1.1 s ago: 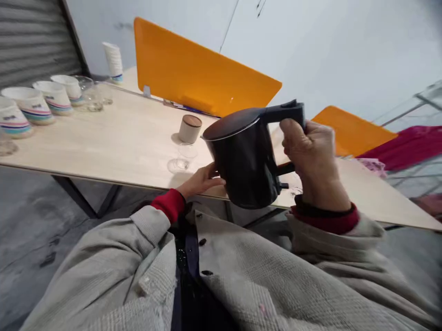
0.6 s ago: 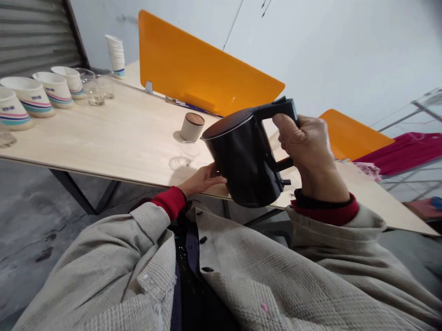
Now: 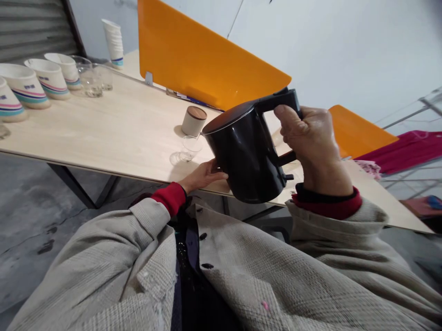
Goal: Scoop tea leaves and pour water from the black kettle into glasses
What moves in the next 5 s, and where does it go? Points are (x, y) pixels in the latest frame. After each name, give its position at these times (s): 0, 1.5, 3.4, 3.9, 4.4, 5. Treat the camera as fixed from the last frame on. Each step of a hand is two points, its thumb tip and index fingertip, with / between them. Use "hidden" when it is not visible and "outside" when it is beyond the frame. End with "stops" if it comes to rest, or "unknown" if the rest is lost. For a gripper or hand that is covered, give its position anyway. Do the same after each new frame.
black electric kettle: (245, 153) hidden (244, 116) (247, 115) stops
left hand: (231, 178)/(234, 161) (231, 174)/(224, 147) (228, 181)/(230, 162) (178, 151)/(171, 133) (181, 159)/(176, 137) (173, 155)/(174, 147)

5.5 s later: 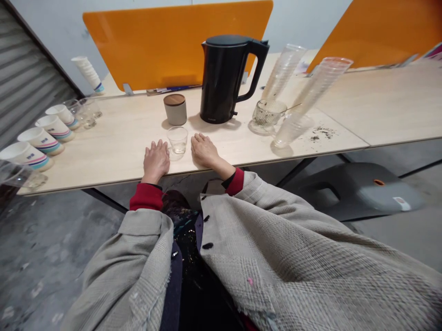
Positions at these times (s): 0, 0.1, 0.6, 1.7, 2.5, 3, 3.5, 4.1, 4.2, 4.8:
right hand: (194, 146)/(192, 139) (194, 146)/(192, 139) (193, 146)/(191, 140) (192, 145)/(191, 141) (192, 146)/(190, 142) (192, 145)/(191, 142) (192, 146)/(190, 142) (199, 139)/(195, 131) (230, 116)/(231, 102) (282, 96)/(287, 98)

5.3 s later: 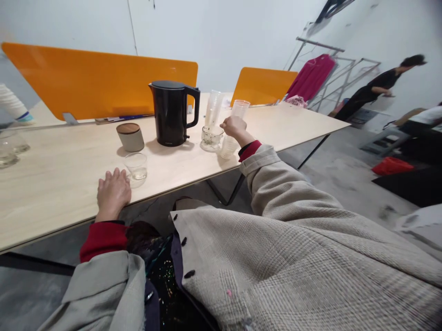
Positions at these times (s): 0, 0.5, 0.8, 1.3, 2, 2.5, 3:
long gold spoon: (220, 131) (220, 133) (220, 121) (160, 138) (142, 161) (143, 165) (139, 166)
right hand: (221, 126)/(224, 127) (227, 129)/(223, 128) (231, 119)/(228, 118) (176, 130)/(169, 132) (149, 150)/(151, 155) (149, 153)/(149, 158) (150, 151)/(148, 154)

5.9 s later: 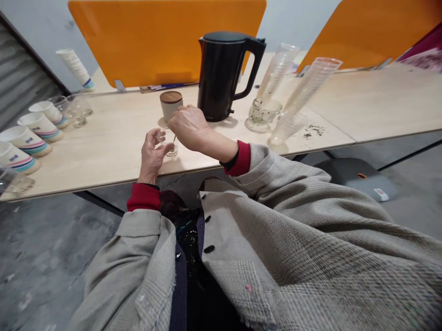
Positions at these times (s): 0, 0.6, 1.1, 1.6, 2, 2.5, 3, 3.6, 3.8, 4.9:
long gold spoon: (174, 140) (192, 118) (258, 82) (264, 100) (268, 111) (276, 109) stops
left hand: (175, 145)/(160, 131) (177, 144)/(162, 129) (179, 141)/(164, 126) (179, 141)/(161, 123) (168, 139)/(155, 126) (173, 144)/(165, 132) (167, 143)/(161, 131) (164, 146)/(164, 138) stops
right hand: (173, 126)/(173, 131) (208, 108)/(201, 113) (281, 81)/(273, 80) unknown

